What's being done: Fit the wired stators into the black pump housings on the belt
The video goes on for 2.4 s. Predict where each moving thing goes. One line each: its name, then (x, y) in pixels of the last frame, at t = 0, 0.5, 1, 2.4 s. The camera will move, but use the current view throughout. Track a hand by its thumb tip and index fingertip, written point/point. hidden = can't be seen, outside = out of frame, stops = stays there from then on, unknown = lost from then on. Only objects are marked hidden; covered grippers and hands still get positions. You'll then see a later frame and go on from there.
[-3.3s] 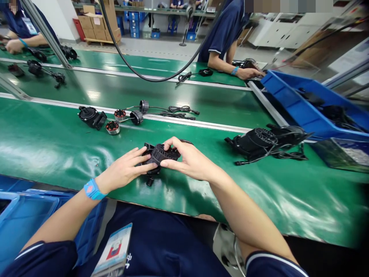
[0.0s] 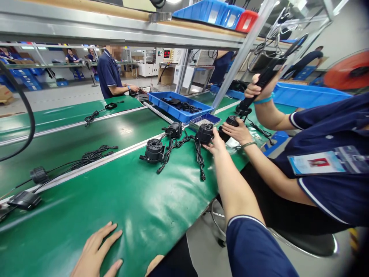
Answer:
wired copper stator with cap: outside outside hidden (23, 273)
left hand: (119, 254)/(122, 232) (119, 261)/(123, 233) outside/(2, 214) outside

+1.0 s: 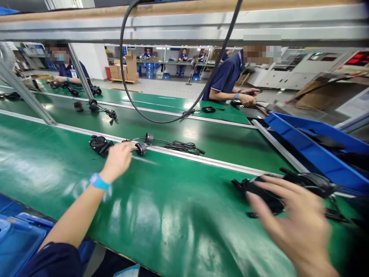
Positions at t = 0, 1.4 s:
left hand: (130, 155)/(136, 150) (131, 202)/(130, 196)
right hand: (232, 180)/(235, 171) (190, 170)/(191, 163)

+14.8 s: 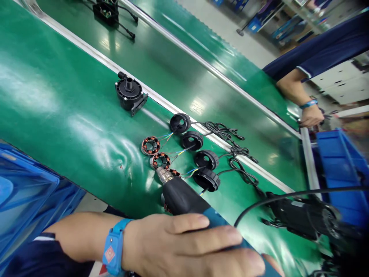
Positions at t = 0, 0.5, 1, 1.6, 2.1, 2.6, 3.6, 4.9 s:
black pump housing: (130, 93) (130, 93) (130, 93) (130, 92) (121, 103) (121, 119) (119, 161) (128, 177)
wired copper stator with cap: hidden hidden (174, 202) (174, 202) (172, 201) (177, 217) (181, 220) (192, 233)
blue heat gun: (213, 227) outside hidden hidden hidden hidden hidden hidden

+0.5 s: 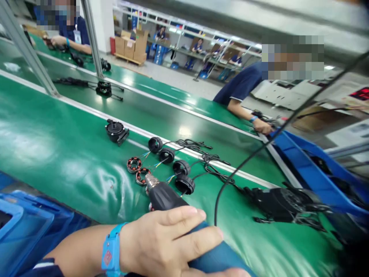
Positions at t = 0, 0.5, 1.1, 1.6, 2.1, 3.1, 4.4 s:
black pump housing: (116, 131) (116, 131) (116, 129) (111, 137) (110, 146) (109, 172) (113, 172)
wired copper stator with cap: hidden (160, 209) (160, 209) (158, 209) (161, 218) (164, 220) (175, 231)
blue heat gun: (199, 239) (287, 196) outside hidden hidden hidden hidden
left hand: (216, 274)/outside (156, 149)/(130, 105) (117, 140)/(119, 132) (109, 133)/(100, 134) unknown

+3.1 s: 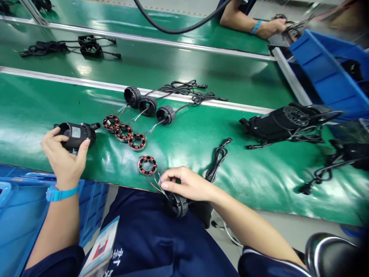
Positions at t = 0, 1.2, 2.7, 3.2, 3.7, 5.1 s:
black pump housing: (76, 136) (62, 131) (89, 150) (180, 162) (181, 168) (180, 155)
wired copper stator with cap: (148, 165) (159, 171) (177, 177) (188, 162) (182, 163) (180, 153)
left hand: (89, 144)/(68, 135) (170, 171)/(170, 169) (106, 161)/(66, 136) (179, 180)/(191, 122) (185, 185)/(176, 129) (189, 167)/(175, 134)
right hand: (161, 183)/(163, 186) (169, 174)/(173, 185) (175, 198)/(178, 162) (181, 178)/(190, 142) (173, 180)/(184, 151) (173, 165)/(186, 140)

